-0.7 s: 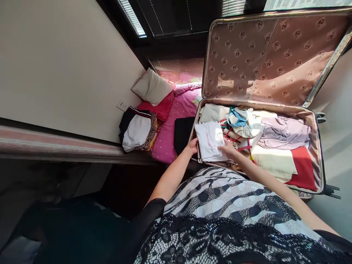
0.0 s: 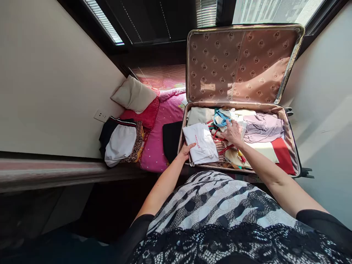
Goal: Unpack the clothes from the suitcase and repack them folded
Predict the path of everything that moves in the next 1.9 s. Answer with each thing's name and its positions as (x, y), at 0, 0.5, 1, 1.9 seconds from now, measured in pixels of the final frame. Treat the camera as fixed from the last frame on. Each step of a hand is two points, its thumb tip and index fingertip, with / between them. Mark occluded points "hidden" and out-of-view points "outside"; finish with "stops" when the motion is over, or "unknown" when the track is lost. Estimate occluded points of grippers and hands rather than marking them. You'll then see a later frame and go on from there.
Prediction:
blue and beige cloth: (224, 120) (196, 107) (165, 92) (174, 116)

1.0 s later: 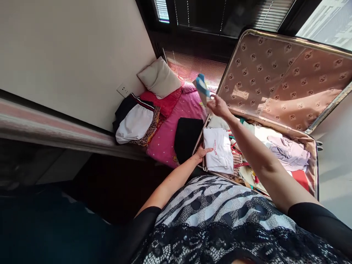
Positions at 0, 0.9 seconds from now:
blue and beige cloth: (202, 89) (200, 114)
right hand: (209, 101)/(211, 98) (266, 173)/(263, 168)

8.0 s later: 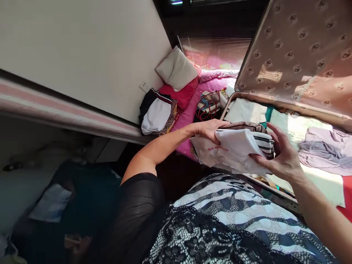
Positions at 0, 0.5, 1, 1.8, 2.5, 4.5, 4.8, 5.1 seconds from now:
white cloth bag with red lettering: (231, 152) (175, 136) (179, 134) (185, 135) stops
brown and white striped bag: (260, 139) (188, 120) hidden hidden hidden hidden hidden hidden
cream folded garment: (316, 185) (316, 185) (316, 185) (321, 186) outside (282, 165) (311, 167) (213, 146)
white lace garment: hidden (233, 152) (233, 152) (233, 152) (233, 152) (241, 150) hidden hidden
left hand: (219, 148)/(235, 131) (172, 135)/(176, 128) (179, 135)/(174, 133) (261, 164)/(264, 159) (283, 165)/(277, 159) (229, 150)/(234, 152) (231, 151)/(227, 148) (208, 148)/(210, 140)
right hand: (250, 154)/(263, 124) (217, 139)/(219, 125) (241, 154)/(245, 149) (305, 183)/(310, 184) (330, 194)/(325, 188) (251, 167)/(249, 163) (268, 158)/(266, 153) (240, 134)/(243, 130)

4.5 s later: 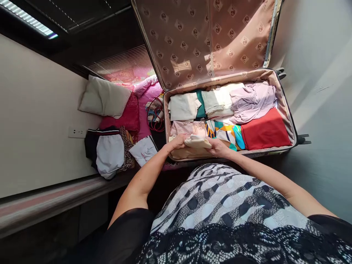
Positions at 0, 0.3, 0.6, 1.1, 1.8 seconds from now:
cream folded garment: (194, 147) (173, 152) (62, 194) (122, 160) (133, 155)
left hand: (189, 144)/(195, 142) (184, 147)/(182, 145) (155, 160)/(160, 149) (139, 162)/(130, 158) (150, 159)/(147, 155)
right hand: (207, 149)/(205, 147) (204, 138)/(203, 134) (165, 136)/(168, 130) (121, 142)/(115, 133) (199, 130)/(199, 125)

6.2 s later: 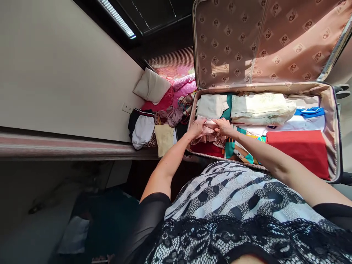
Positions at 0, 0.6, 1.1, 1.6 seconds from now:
pale pink satin garment: (209, 130) (210, 117) (209, 114) (213, 129)
left hand: (207, 128)/(207, 125) (207, 122)/(208, 122) (200, 138)/(205, 128) (203, 145)/(205, 148)
right hand: (215, 129)/(212, 122) (221, 135)/(222, 132) (220, 132)/(219, 133) (236, 147)/(230, 144)

